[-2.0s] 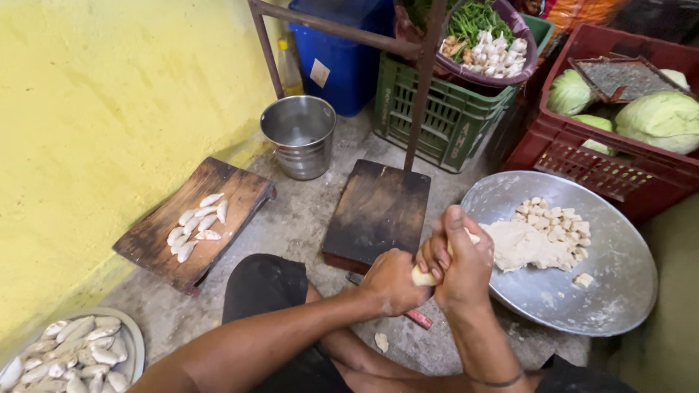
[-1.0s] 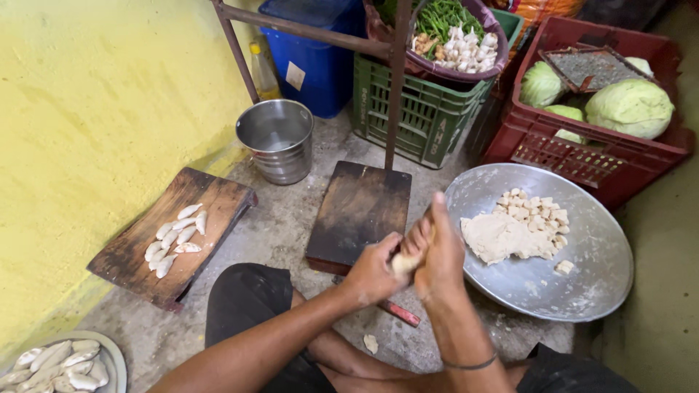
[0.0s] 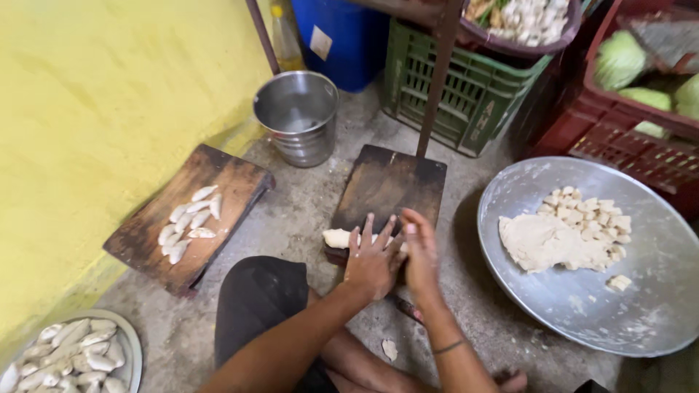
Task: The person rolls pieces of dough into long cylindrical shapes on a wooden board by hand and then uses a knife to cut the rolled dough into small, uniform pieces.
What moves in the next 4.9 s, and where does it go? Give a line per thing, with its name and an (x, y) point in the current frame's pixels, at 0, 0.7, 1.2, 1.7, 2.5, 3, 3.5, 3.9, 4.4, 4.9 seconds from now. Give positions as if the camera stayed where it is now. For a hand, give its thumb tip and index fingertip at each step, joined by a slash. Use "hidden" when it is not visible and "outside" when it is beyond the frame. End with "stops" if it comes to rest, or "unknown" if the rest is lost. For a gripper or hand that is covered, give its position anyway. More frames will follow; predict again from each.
dough roll: (366, 241) (381, 214) (375, 234) (383, 201) (364, 220) (373, 206) (369, 230) (402, 234) (411, 211) (394, 217)
left hand: (404, 255)/(403, 228) (399, 194)/(397, 160) (391, 240)/(388, 201) (386, 173)/(382, 141) (386, 210)/(379, 185) (388, 198)/(390, 172) (394, 255)/(380, 226) (418, 233)/(405, 240) (438, 233)/(429, 223) (413, 238)/(396, 216)
right hand: (415, 224)/(411, 213) (396, 174)/(409, 162) (395, 220)/(416, 204) (393, 175)/(401, 155) (395, 207)/(412, 186) (393, 197)/(406, 176) (393, 235)/(400, 222) (423, 160)/(417, 201) (388, 164)/(391, 173) (468, 177)/(454, 195)

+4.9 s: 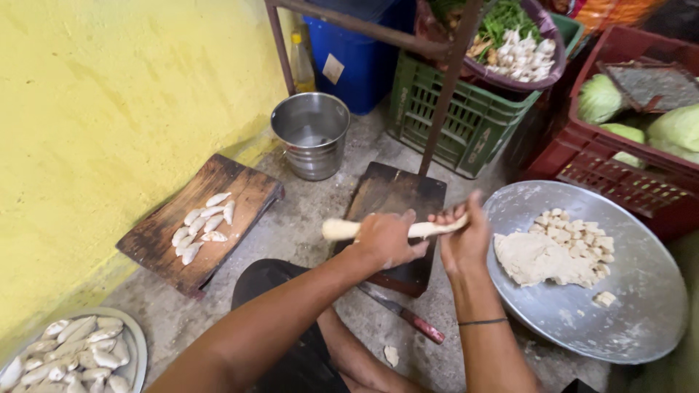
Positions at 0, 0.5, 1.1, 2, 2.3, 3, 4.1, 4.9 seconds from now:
dough roll: (402, 230) (375, 232) (386, 209) (380, 240) (389, 242) (393, 243) (405, 239) (406, 230)
red-handled knife: (402, 312) (402, 312) (402, 312) (402, 312) (391, 306) (367, 253) (426, 307) (426, 307)
short dough chunk: hidden hidden hidden hidden hidden hidden (439, 223) (501, 226)
left hand: (419, 251)/(403, 229) (400, 234)/(400, 208) (403, 185)/(396, 163) (377, 252)/(376, 224) (360, 247)/(360, 236) (356, 249)/(355, 238) (451, 195)/(462, 227) (399, 238)/(397, 216)
right hand: (471, 195)/(459, 212) (403, 234)/(408, 217) (409, 183)/(434, 167) (409, 264)/(415, 243) (400, 326)/(406, 304) (375, 303)/(376, 254) (480, 276)/(479, 274) (408, 243)/(413, 222)

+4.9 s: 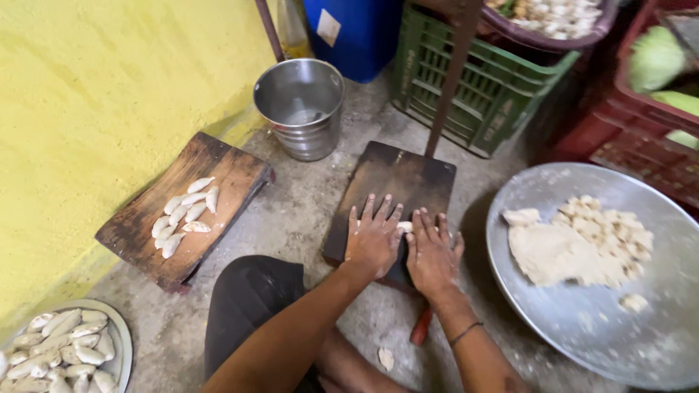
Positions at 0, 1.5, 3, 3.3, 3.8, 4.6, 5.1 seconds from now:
dough roll: (404, 227) (418, 269) (349, 218) (356, 188) (355, 216) (399, 249) (514, 282)
left hand: (399, 233)/(398, 206) (426, 254)/(428, 244) (370, 208)/(374, 207) (373, 204)/(376, 200) (373, 218)/(386, 206) (388, 235)/(411, 225) (477, 273)/(485, 263)
right hand: (409, 238)/(416, 213) (472, 241)/(470, 246) (278, 128)/(281, 122) (282, 94)/(286, 93) (373, 233)/(369, 218) (436, 264)/(433, 238) (496, 286)/(503, 258)

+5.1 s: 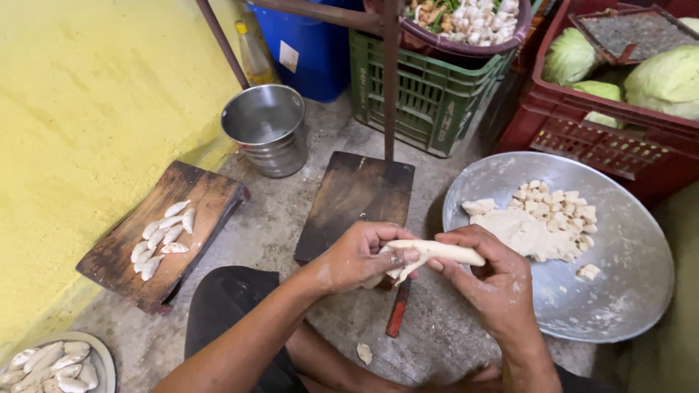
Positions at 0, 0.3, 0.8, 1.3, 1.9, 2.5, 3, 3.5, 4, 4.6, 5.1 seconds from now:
dough roll: (430, 252) (454, 254) (440, 293) (431, 272) (424, 242) (353, 240) (335, 235) (347, 238) (351, 201) (343, 243) (387, 247)
left hand: (416, 255)/(428, 249) (418, 270)/(427, 255) (437, 308)/(441, 264) (431, 282)/(418, 286) (436, 253)/(433, 246) (352, 200)/(351, 224) (306, 204)/(323, 210) (347, 234)/(338, 212) (347, 166)/(341, 157) (354, 258)/(348, 228) (387, 257)/(383, 233)
right hand: (436, 267)/(439, 241) (451, 255)/(460, 238) (529, 231)/(502, 275) (431, 233)/(432, 251) (476, 224)/(463, 210) (362, 266)/(369, 261) (349, 255)/(370, 247) (354, 233)/(360, 212) (354, 158)/(359, 148) (369, 250)/(380, 226) (394, 244)/(398, 223)

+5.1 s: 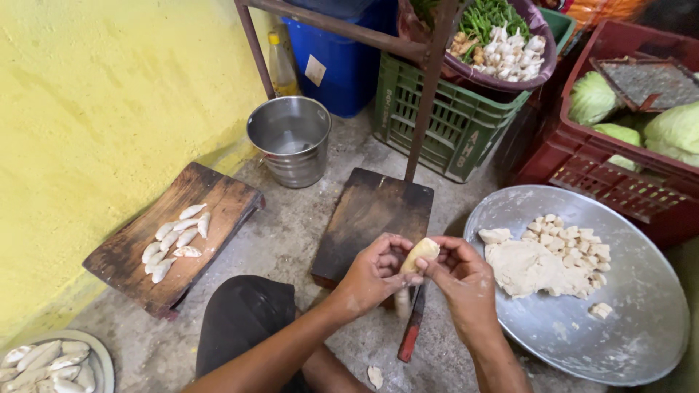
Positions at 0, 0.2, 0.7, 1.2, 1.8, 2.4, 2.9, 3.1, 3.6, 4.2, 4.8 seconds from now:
dough roll: (414, 265) (424, 273) (436, 272) (430, 267) (452, 294) (457, 296) (462, 300) (463, 303) (420, 243) (368, 253) (357, 230)
left hand: (413, 275)/(409, 251) (424, 271)/(423, 256) (426, 249)/(442, 251) (425, 257)/(434, 258) (455, 278)/(454, 295) (453, 314)/(458, 281) (472, 303)/(450, 308) (471, 312)/(464, 299) (435, 218)/(446, 233) (349, 199)/(351, 236) (366, 227)/(362, 204)
right hand: (422, 263)/(427, 243) (430, 262)/(434, 254) (464, 248)/(445, 245) (462, 246)/(451, 243) (475, 246)/(465, 233) (537, 236)/(504, 270) (515, 249)/(493, 282) (547, 248)/(512, 283) (404, 285)/(410, 261) (384, 274)/(397, 276) (371, 225)/(385, 202)

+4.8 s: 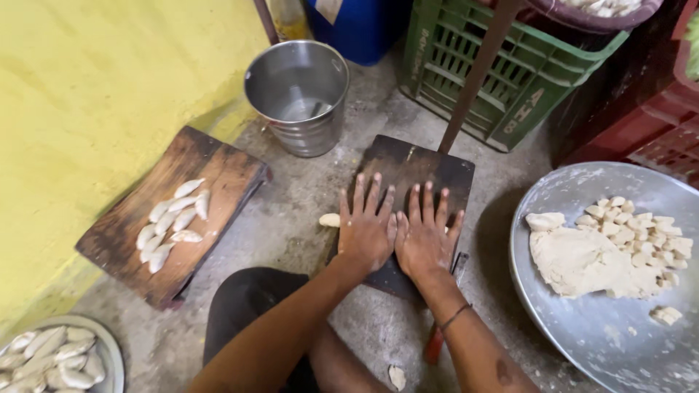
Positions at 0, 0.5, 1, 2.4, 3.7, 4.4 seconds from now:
dough roll: (382, 224) (383, 207) (393, 255) (378, 254) (386, 251) (384, 247)
red-handled knife: (444, 311) (444, 311) (444, 311) (452, 294) (423, 270) (406, 268)
left hand: (394, 222)/(388, 191) (397, 196)/(395, 165) (407, 282)/(397, 246) (432, 267)/(434, 252) (413, 264)/(413, 254) (399, 260)/(398, 254)
right hand: (400, 218)/(417, 189) (404, 188)/(425, 161) (456, 309)/(475, 285) (445, 336)/(460, 289) (421, 318)/(437, 273) (407, 317)/(417, 267)

